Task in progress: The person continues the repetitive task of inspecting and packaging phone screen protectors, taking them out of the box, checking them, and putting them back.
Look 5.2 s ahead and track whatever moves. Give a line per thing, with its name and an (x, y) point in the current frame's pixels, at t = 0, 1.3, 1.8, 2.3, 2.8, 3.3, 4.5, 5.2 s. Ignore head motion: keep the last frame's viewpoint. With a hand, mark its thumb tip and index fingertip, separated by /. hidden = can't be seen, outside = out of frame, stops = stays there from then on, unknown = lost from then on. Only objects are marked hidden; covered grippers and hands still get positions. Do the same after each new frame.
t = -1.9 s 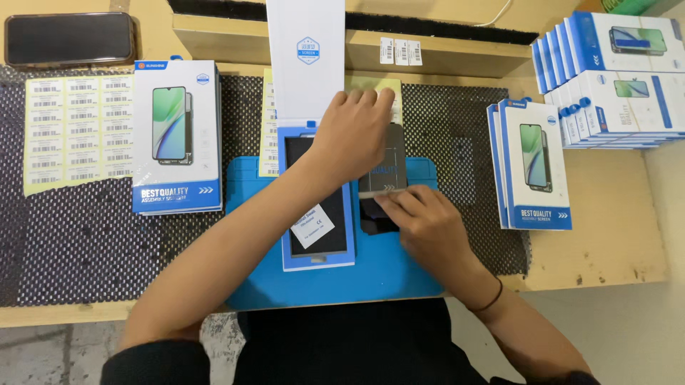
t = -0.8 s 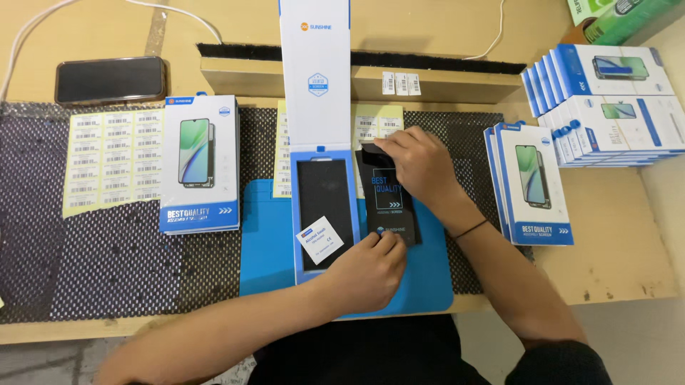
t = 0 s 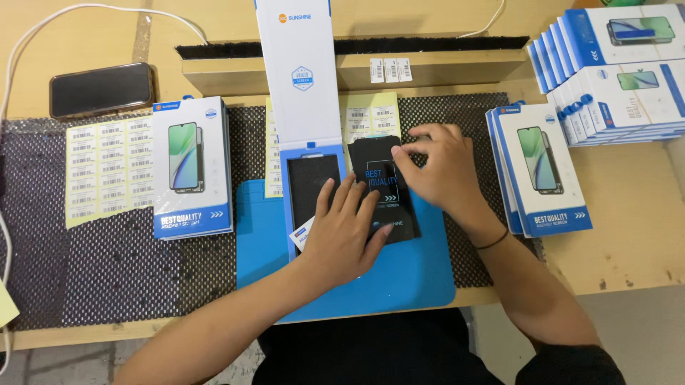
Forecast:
phone screen assembly: (385, 190) (355, 164) (352, 175) (351, 176) (354, 173) (354, 177) (366, 184) (367, 171)
black squeegee with felt edge: (417, 153) (450, 151) stops
left hand: (391, 229)/(374, 197) (337, 174)/(333, 150) (355, 189)/(325, 151) (344, 193)/(326, 153) (354, 182)/(329, 146) (352, 190)/(326, 149) (373, 201)/(341, 151) (344, 182)/(341, 136)
right hand: (396, 152)/(403, 154) (379, 170)/(371, 146) (372, 187)/(363, 186) (372, 188)/(365, 191) (380, 180)/(371, 184) (382, 183)/(374, 198) (365, 191)/(366, 193) (386, 168)/(374, 176)

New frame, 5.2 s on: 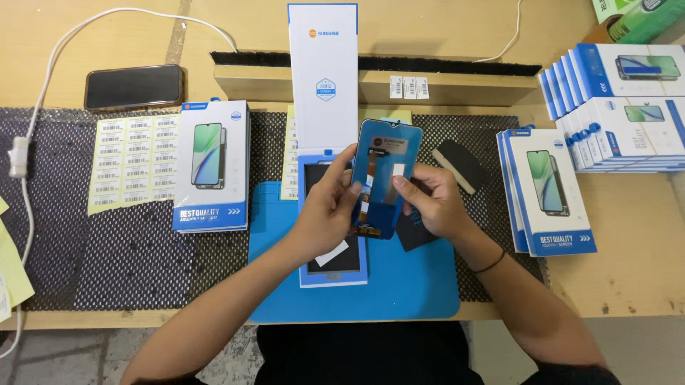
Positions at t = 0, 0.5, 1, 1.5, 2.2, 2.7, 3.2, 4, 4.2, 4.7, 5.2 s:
phone screen assembly: (382, 179) (372, 153) (360, 138) (400, 134) (398, 135) (398, 138) (400, 136) (474, 91) (457, 97) (427, 110) (427, 112)
left hand: (359, 188)/(361, 143) (341, 176)/(336, 130) (326, 165)/(320, 117) (391, 221)/(393, 194) (377, 215)/(395, 226) (385, 217)/(386, 220) (395, 207)/(393, 211) (407, 245)/(408, 216) (415, 261)/(418, 253) (412, 264)/(415, 257) (413, 264)/(414, 258)
right hand: (399, 178)/(387, 184) (398, 181)/(381, 162) (390, 198)/(405, 158) (399, 195)/(404, 156) (410, 197)/(406, 153) (401, 204)/(406, 157) (400, 200)/(404, 156) (472, 142)/(479, 119) (456, 146)/(465, 120) (431, 157)/(436, 129) (431, 159)/(436, 131)

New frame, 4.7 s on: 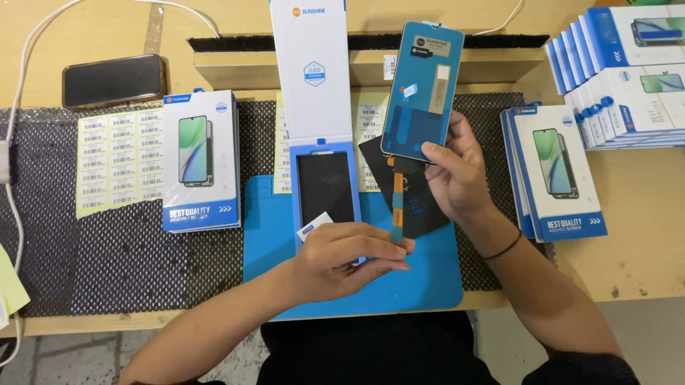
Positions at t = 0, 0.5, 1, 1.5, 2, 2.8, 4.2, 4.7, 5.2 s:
phone screen assembly: (422, 93) (421, 95) (381, 154) (356, 191) (362, 160) (375, 143) (335, 131) (349, 141) (366, 154)
left hand: (409, 262)/(412, 256) (410, 263)/(411, 257) (370, 200)/(393, 205) (388, 237)/(388, 219) (384, 235)/(385, 208) (377, 229)/(363, 152) (312, 168)/(323, 134) (334, 173)/(351, 138) (352, 186)/(380, 156)
right hand: (429, 143)/(433, 112) (428, 146)/(433, 114) (408, 171)/(390, 172) (394, 206)/(366, 210) (392, 201)/(363, 187) (399, 204)/(381, 172) (413, 189)/(407, 138) (373, 198)/(377, 166) (374, 207)/(362, 168)

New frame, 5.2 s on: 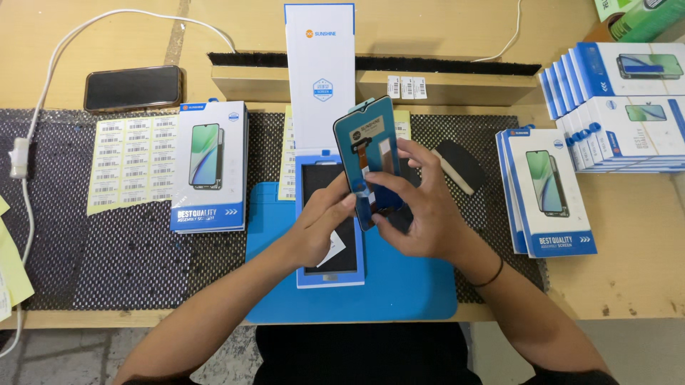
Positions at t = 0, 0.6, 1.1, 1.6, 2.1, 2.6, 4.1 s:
phone screen assembly: (370, 163) (361, 175) (373, 192) (376, 197) (381, 206) (383, 208) (380, 181)
left hand: (356, 190)/(383, 165) (365, 191)/(363, 201) (368, 186)/(370, 209) (382, 208)/(378, 181) (390, 224)/(386, 202) (387, 232)/(387, 201) (379, 224)/(393, 218)
right hand: (375, 213)/(366, 176) (359, 227)/(356, 188) (376, 205)/(380, 156) (403, 178)/(416, 132) (400, 179)/(403, 157) (398, 175)/(410, 162) (415, 100)/(427, 78)

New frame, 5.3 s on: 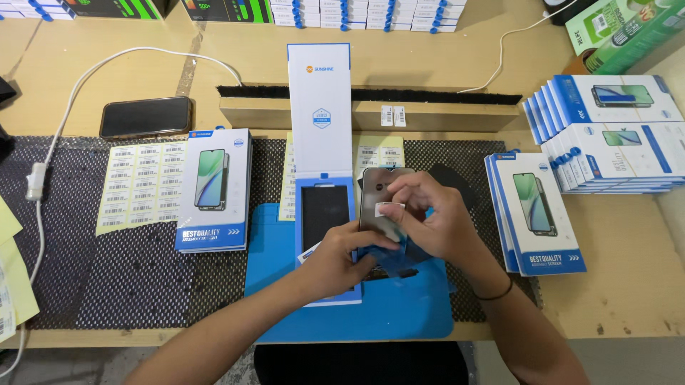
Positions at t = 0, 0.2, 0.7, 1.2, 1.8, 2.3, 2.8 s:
phone screen assembly: (382, 217) (385, 219) (386, 217) (386, 217) (389, 234) (366, 197) (328, 229)
white alcohol swab packet: (309, 255) (309, 255) (309, 255) (309, 255) (309, 255) (314, 263) (275, 189)
left hand: (375, 254)/(399, 246) (379, 257)/(400, 249) (371, 252)/(400, 244) (370, 222)/(356, 195) (360, 228)/(370, 218) (317, 263)/(317, 228) (288, 191)/(279, 164)
right hand: (384, 207)/(390, 189) (379, 212)/(388, 193) (390, 203)/(419, 157) (408, 209)/(406, 160) (423, 212)/(425, 197) (376, 163)/(379, 137) (331, 194)/(334, 163)

